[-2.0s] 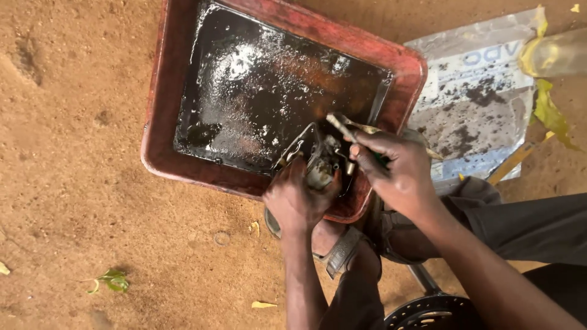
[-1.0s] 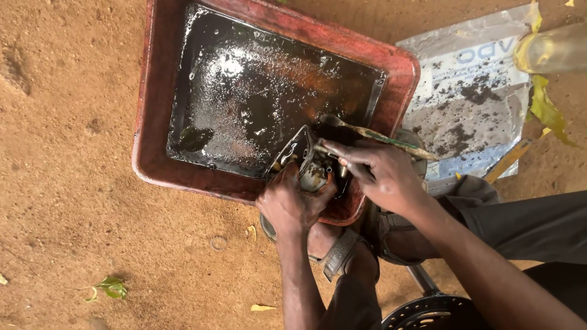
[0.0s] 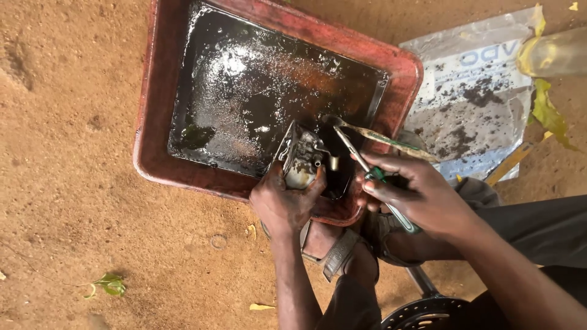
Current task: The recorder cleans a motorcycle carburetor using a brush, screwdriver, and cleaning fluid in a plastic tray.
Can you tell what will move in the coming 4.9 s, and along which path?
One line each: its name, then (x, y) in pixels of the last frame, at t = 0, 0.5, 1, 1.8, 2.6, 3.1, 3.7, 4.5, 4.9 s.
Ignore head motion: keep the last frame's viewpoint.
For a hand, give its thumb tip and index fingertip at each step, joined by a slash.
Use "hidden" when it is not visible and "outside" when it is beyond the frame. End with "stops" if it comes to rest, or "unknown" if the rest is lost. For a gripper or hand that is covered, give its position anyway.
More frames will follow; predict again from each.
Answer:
metal carburetor: (302, 159) (299, 152) (305, 150) (308, 147) (308, 146) (307, 143) (285, 162) (303, 170) (295, 162)
green-handled screwdriver: (373, 176) (359, 179) (352, 154) (365, 157) (354, 157) (343, 159) (341, 189) (334, 198) (334, 202)
left hand: (320, 167)/(292, 173) (317, 160)/(287, 169) (325, 163)/(296, 163) (324, 159)/(298, 158) (325, 161)/(299, 156) (325, 156)/(298, 160) (302, 174)/(283, 167) (259, 173)/(266, 176) (248, 168)/(269, 192)
right hand: (367, 188)/(361, 157) (361, 196)/(354, 164) (378, 190)/(358, 151) (369, 169)/(365, 142) (358, 176)/(347, 145) (352, 182)/(344, 147) (359, 208)/(340, 175) (353, 231)/(329, 195) (350, 232)/(334, 199)

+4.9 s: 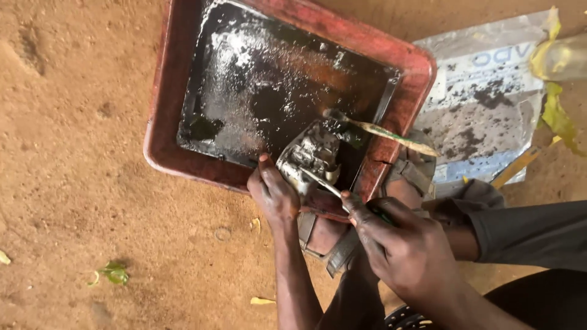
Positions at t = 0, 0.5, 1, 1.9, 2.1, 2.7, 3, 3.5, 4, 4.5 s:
metal carburetor: (308, 159) (304, 155) (322, 150) (334, 150) (327, 151) (312, 148) (305, 149) (302, 150) (307, 150) (297, 155)
green-handled screwdriver: (349, 199) (344, 212) (343, 204) (353, 196) (354, 189) (337, 198) (339, 201) (333, 202) (337, 205) (331, 203)
left hand: (261, 162)/(281, 187) (267, 165)/(277, 168) (287, 164)/(314, 183) (309, 153)/(317, 159) (321, 153)/(320, 158) (306, 160)/(319, 171) (297, 167)/(312, 173) (292, 170)/(310, 178) (294, 169)/(312, 174) (289, 177)/(302, 175)
right hand: (362, 229)/(348, 196) (359, 242)/(338, 214) (358, 242)/(339, 196) (360, 241)/(342, 189) (357, 221)/(357, 178) (346, 241)/(336, 180) (351, 244)/(332, 179) (348, 246)/(327, 188) (353, 247)/(330, 190) (344, 234)/(337, 196)

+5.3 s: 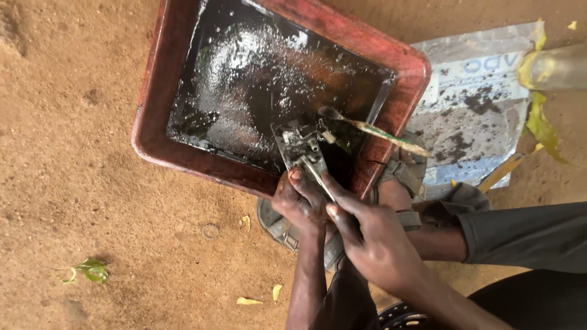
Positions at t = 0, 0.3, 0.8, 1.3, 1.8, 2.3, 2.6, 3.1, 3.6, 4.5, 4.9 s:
metal carburetor: (302, 151) (300, 150) (299, 153) (294, 151) (296, 155) (299, 152) (300, 154) (293, 159) stops
green-handled screwdriver: (330, 195) (329, 200) (340, 199) (331, 199) (328, 195) (328, 194) (324, 201) (319, 205) (316, 204) (317, 205) (326, 199)
left hand: (293, 177)/(308, 187) (295, 175)/(309, 186) (298, 173)/(301, 174) (291, 171)/(309, 177) (296, 176)/(312, 181) (305, 176)/(313, 180) (311, 174)/(311, 176) (306, 178)/(307, 178) (315, 176)/(310, 180) (301, 183)/(299, 183) (300, 187)/(309, 186)
right hand: (330, 212)/(323, 178) (325, 212)/(318, 178) (334, 216)/(330, 189) (324, 215)/(328, 170) (323, 218)/(324, 174) (322, 215)/(326, 170) (320, 221)/(321, 179) (319, 221)/(317, 178) (321, 226)/(316, 180) (319, 220)/(309, 178) (327, 225)/(316, 180)

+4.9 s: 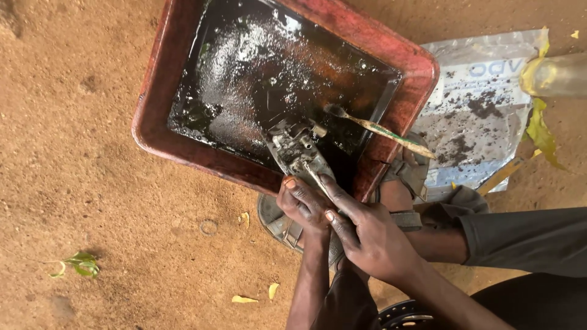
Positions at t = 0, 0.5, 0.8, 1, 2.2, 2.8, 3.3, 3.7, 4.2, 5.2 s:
metal carburetor: (298, 154) (304, 162) (306, 166) (306, 166) (313, 165) (303, 158) (302, 156) (320, 161) (324, 170) (311, 160)
green-handled screwdriver: (330, 197) (350, 174) (344, 166) (333, 157) (362, 160) (327, 159) (326, 166) (337, 165) (348, 168) (350, 177)
left hand: (303, 184)/(311, 183) (302, 196)/(303, 193) (298, 199)/(317, 200) (296, 196)/(314, 204) (300, 181)/(303, 186) (273, 165)/(280, 171) (261, 165)/(289, 190) (275, 163)/(295, 195) (283, 159)/(294, 186) (264, 161)/(280, 188)
right hand: (331, 223)/(320, 177) (368, 206)/(354, 166) (373, 174)/(349, 156) (359, 160)/(340, 138) (376, 177)/(360, 156) (363, 178)/(344, 152) (373, 188)/(352, 166) (387, 172)/(358, 148) (390, 185)/(360, 160) (370, 195)/(355, 163)

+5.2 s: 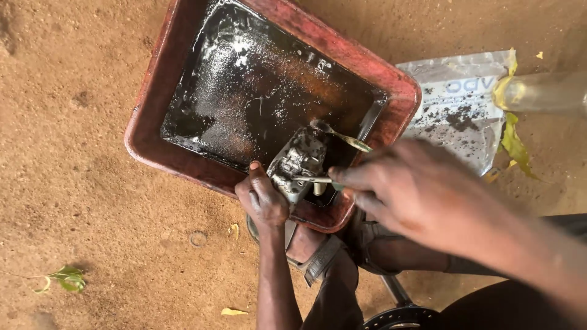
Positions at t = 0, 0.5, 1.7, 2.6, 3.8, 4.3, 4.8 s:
metal carburetor: (298, 167) (297, 165) (308, 175) (308, 170) (309, 178) stops
green-handled screwdriver: (334, 182) (327, 169) (331, 214) (372, 213) (350, 194) (352, 192) (354, 188)
left hand: (252, 168)/(268, 195) (253, 171)/(265, 193) (266, 176)/(276, 177) (270, 165)/(281, 193) (272, 166)/(274, 199) stops
right hand: (352, 199)/(338, 169) (341, 187)/(336, 171) (347, 240)/(332, 207) (389, 231)/(384, 200) (365, 230)/(350, 194) (378, 232)/(356, 194) (377, 227)/(362, 192)

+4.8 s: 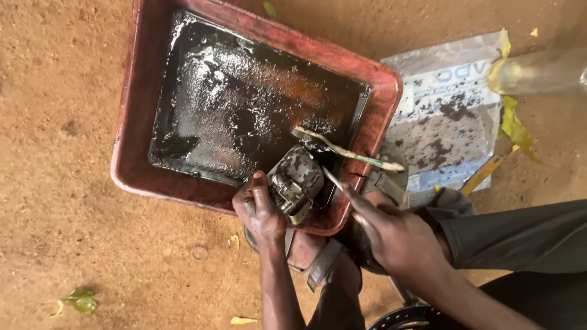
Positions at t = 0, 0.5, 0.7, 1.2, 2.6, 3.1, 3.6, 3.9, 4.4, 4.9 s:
metal carburetor: (295, 182) (296, 181) (294, 185) (298, 182) (300, 191) (294, 172) (308, 190) stops
green-handled screwdriver: (341, 188) (332, 211) (330, 216) (350, 220) (331, 187) (344, 166) (350, 204) (362, 230) (345, 227) (343, 222)
left hand: (254, 175)/(259, 204) (259, 179)/(261, 168) (257, 181)/(261, 169) (262, 186)/(272, 179) (263, 187)/(276, 175) (277, 198)/(274, 195) (270, 196)/(276, 213) (269, 193)/(274, 210) (269, 198)/(272, 218) (273, 197)/(277, 218)
right hand: (368, 226)/(349, 192) (353, 240)/(335, 203) (350, 245)/(335, 211) (365, 242)/(353, 210) (359, 210)/(355, 192) (364, 214)/(352, 187) (361, 236)/(353, 204) (379, 254)/(370, 223) (358, 259)/(351, 229) (363, 261)/(352, 223)

